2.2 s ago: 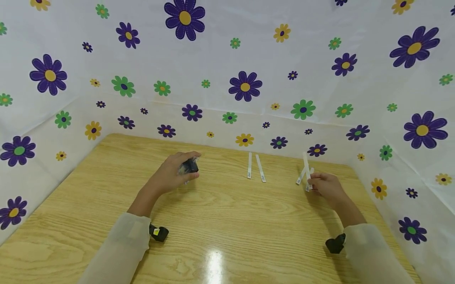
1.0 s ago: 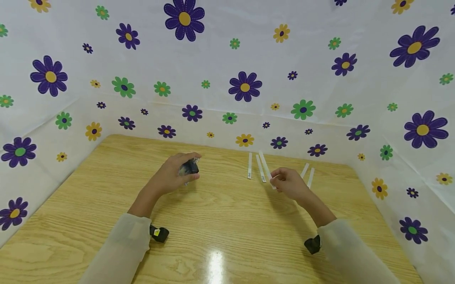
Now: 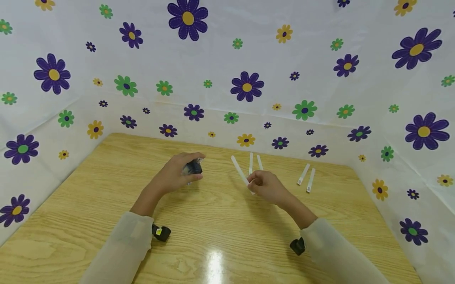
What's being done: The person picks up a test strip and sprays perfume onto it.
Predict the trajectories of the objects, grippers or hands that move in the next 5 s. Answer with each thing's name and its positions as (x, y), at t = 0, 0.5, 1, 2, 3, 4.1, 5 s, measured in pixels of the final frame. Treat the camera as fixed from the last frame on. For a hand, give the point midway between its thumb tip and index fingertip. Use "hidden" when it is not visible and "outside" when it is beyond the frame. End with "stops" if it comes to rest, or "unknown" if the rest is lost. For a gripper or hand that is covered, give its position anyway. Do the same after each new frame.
white paper test strip: (242, 174) (232, 175) (226, 178) (225, 181) (225, 180) (226, 181) (233, 173)
right hand: (249, 183) (240, 185) (234, 187) (233, 189) (233, 189) (234, 190) (241, 182)

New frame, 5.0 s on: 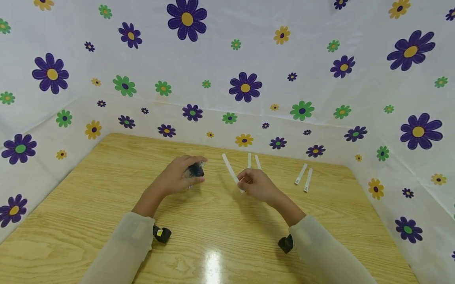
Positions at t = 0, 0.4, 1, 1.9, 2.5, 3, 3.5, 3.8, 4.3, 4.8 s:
white paper test strip: (232, 173) (235, 167) (241, 160) (242, 166) stops
right hand: (239, 182) (241, 175) (243, 166) (243, 170) (243, 172) (245, 171) (256, 170) (268, 171) (286, 174) (302, 178)

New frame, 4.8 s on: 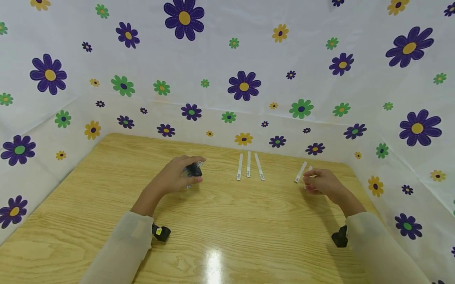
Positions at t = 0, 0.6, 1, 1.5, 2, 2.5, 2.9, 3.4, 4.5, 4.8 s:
white paper test strip: (310, 170) (310, 170) (308, 176) (307, 177) (306, 176) (309, 175) (300, 168) (282, 168) (247, 174) (239, 179)
right hand: (302, 177) (305, 180) (304, 182) (305, 183) (306, 183) (306, 181) (299, 176) (284, 176) (254, 184) (247, 188)

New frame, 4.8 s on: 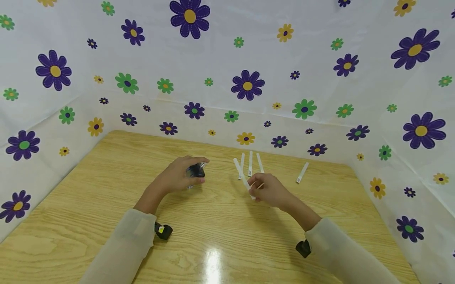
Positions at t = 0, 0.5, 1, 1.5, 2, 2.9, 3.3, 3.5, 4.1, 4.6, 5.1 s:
white paper test strip: (243, 178) (234, 182) (229, 184) (226, 186) (226, 187) (226, 187) (226, 187) (225, 187) (228, 187) (233, 182) (239, 175)
right hand: (249, 187) (241, 192) (236, 194) (234, 195) (234, 196) (233, 196) (233, 196) (233, 196) (235, 195) (239, 189) (243, 182)

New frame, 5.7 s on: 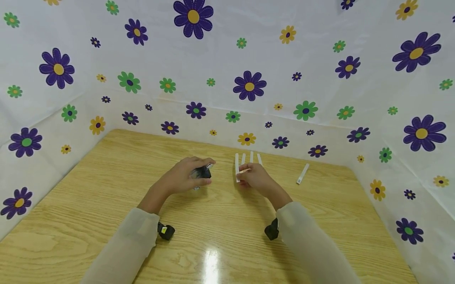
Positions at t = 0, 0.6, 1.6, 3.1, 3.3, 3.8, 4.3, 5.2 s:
right hand: (238, 172) (237, 168) (238, 168) (282, 175) (290, 175) (300, 178) stops

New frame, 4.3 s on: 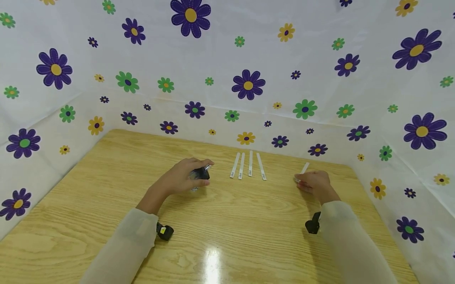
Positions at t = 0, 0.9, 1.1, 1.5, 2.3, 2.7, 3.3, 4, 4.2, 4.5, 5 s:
white paper test strip: (303, 171) (299, 169) (300, 169) (298, 167) (291, 166) (277, 168) (258, 174) (236, 186) (233, 187) (229, 187) (227, 186)
right hand: (297, 175) (298, 176) (300, 175) (300, 174) (292, 174) (281, 176) (265, 182) (247, 193) (243, 194) (240, 195) (237, 196)

